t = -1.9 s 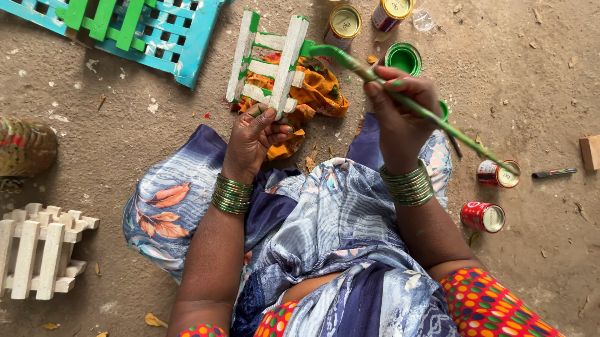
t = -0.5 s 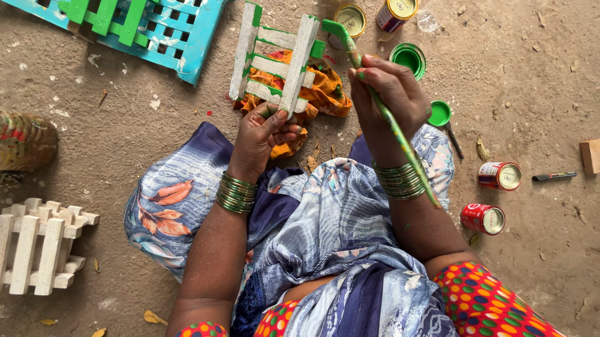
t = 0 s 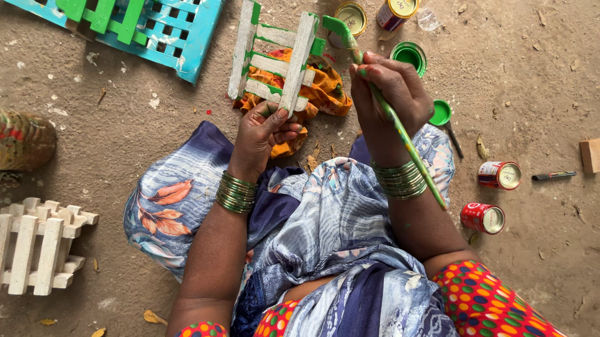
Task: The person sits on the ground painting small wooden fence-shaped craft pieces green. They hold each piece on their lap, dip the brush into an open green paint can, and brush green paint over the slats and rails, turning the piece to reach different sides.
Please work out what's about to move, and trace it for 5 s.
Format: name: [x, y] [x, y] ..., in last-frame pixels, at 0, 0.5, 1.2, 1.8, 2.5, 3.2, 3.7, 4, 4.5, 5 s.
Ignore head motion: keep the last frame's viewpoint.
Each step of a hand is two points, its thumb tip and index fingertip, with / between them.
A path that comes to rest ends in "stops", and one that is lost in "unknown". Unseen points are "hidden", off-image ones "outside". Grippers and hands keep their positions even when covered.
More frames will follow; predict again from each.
green and white wooden fence piece: [273, 58] [274, 61] [279, 71] [289, 74] stops
long green paintbrush: [389, 112] [474, 80] [451, 80] [487, 82] [437, 93] [444, 89] [450, 84] [444, 111] [432, 127] [462, 101]
right hand: [350, 68]/[363, 68] [425, 51]/[447, 47] [424, 64]/[431, 61] [459, 60]/[467, 59] [388, 78]/[407, 74] [388, 64]/[405, 64] [395, 61]/[412, 57] [384, 92]/[404, 89] [377, 99]/[394, 102] [416, 73]/[435, 75]

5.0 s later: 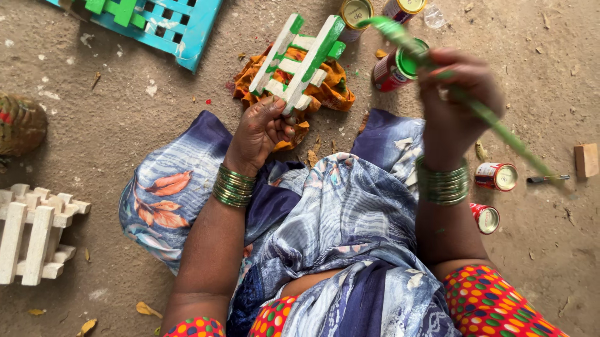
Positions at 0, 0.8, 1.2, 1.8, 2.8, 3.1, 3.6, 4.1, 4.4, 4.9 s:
green and white wooden fence piece: [296, 64] [277, 64] [287, 69] [296, 70] [288, 61] [287, 56] [288, 57] [294, 64] stops
long green paintbrush: [467, 99] [450, 78] [504, 79] [429, 118] [434, 120] [447, 115] [442, 114] [425, 130] [440, 125] [433, 132]
left hand: [277, 102]/[285, 108] [272, 104]/[276, 108] [275, 105]/[281, 108] [280, 107]/[284, 113] [289, 106]/[290, 112] [289, 105]/[289, 110] [290, 104]/[291, 110] [287, 105]/[292, 113] stops
right hand: [422, 70]/[442, 73] [425, 61]/[433, 58] [461, 56]/[474, 55] [376, 99]/[392, 94] [381, 107]/[393, 103] [390, 105]/[407, 99] [389, 106]/[405, 100] [369, 119]/[385, 116] [383, 115]/[405, 109] [374, 115]/[393, 111]

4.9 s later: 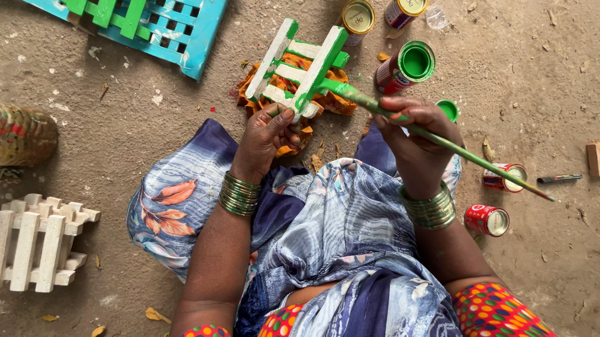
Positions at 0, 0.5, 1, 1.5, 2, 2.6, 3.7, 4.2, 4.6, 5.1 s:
green and white wooden fence piece: [295, 70] [296, 71] [297, 70] [295, 67] [288, 63] [288, 59] [313, 64] [313, 66] [312, 67] [299, 65]
long green paintbrush: [437, 139] [432, 130] [434, 137] [455, 144] [458, 145] [425, 139] [440, 151] [440, 159] [448, 158] [403, 184]
left hand: [288, 111]/[294, 119] [288, 112]/[292, 120] [289, 109]/[294, 119] [298, 112]/[299, 120] [293, 109]/[294, 114] [295, 110]/[294, 115] [288, 101]/[297, 103] [288, 103]/[299, 105] [288, 103]/[298, 106] [283, 97]/[291, 104]
right hand: [378, 123]/[397, 118] [381, 105]/[400, 105] [368, 121]/[386, 118] [381, 131]/[398, 129] [388, 133]/[405, 131] [373, 127]/[386, 122] [388, 131]/[407, 128] [385, 133]/[403, 132] [387, 131]/[406, 131] [359, 153]/[371, 152]

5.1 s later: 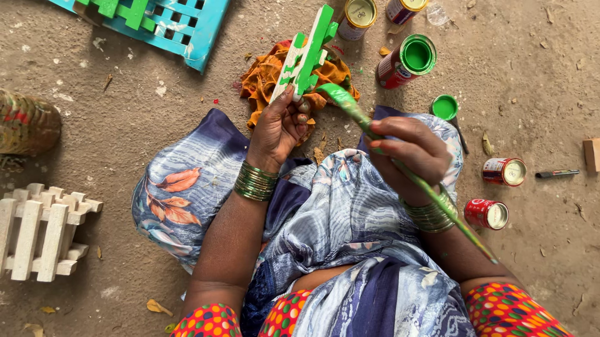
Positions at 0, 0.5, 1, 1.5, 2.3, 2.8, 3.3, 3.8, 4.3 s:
long green paintbrush: [409, 172] [390, 166] [392, 175] [411, 167] [467, 78] [464, 82] [475, 119] [454, 121] [443, 134]
right hand: [364, 143]/[376, 142] [355, 142]/[363, 140] [353, 145]/[361, 144] [369, 136]/[382, 137] [440, 58]/[448, 55] [449, 64]/[454, 62] [423, 93]/[441, 93] [403, 95]/[421, 94] [392, 104]/[408, 104]

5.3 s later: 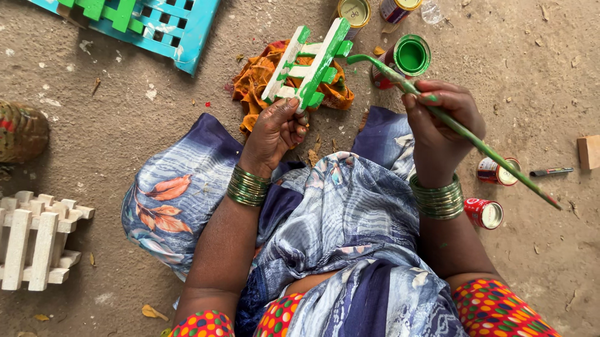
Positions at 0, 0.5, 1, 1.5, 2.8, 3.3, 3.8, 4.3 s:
green and white wooden fence piece: [306, 66] [306, 67] [308, 71] [304, 66] [280, 48] [280, 44] [283, 48] [275, 51]
long green paintbrush: [456, 127] [463, 129] [450, 115] [497, 85] [482, 65] [443, 95] [424, 86] [361, 146]
left hand: [292, 101]/[297, 111] [294, 101]/[298, 111] [299, 106]/[302, 117] [312, 118]/[306, 123] [283, 108]/[271, 109] [286, 105]/[275, 108] [291, 106]/[282, 111] [288, 105]/[280, 111]
right hand: [405, 98]/[423, 99] [410, 104]/[429, 104] [389, 101]/[403, 99] [448, 61]/[469, 59] [457, 50]/[464, 45] [399, 82]/[408, 75] [389, 67]/[400, 63] [331, 124]/[335, 119]

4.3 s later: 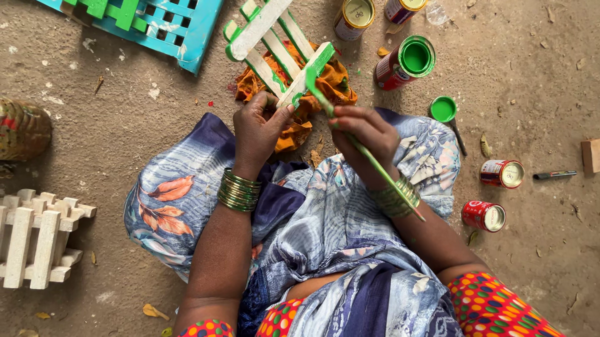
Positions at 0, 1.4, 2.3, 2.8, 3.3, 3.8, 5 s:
green and white wooden fence piece: [278, 51] [284, 53] [291, 53] [302, 50] [304, 51] [313, 51] [272, 43]
long green paintbrush: [364, 148] [414, 120] [449, 81] [505, 81] [432, 87] [403, 113] [499, 92]
left hand: [291, 105]/[283, 111] [292, 108]/[285, 112] [288, 111]/[275, 112] [291, 107]/[280, 107] [295, 107]/[283, 106] [297, 108]/[286, 106] [280, 98]/[278, 91]
right hand: [335, 125]/[339, 121] [373, 97]/[383, 96] [429, 65]/[435, 61] [468, 58]/[479, 56] [389, 76]/[400, 69] [369, 91]/[374, 91] [462, 71]/[493, 74]

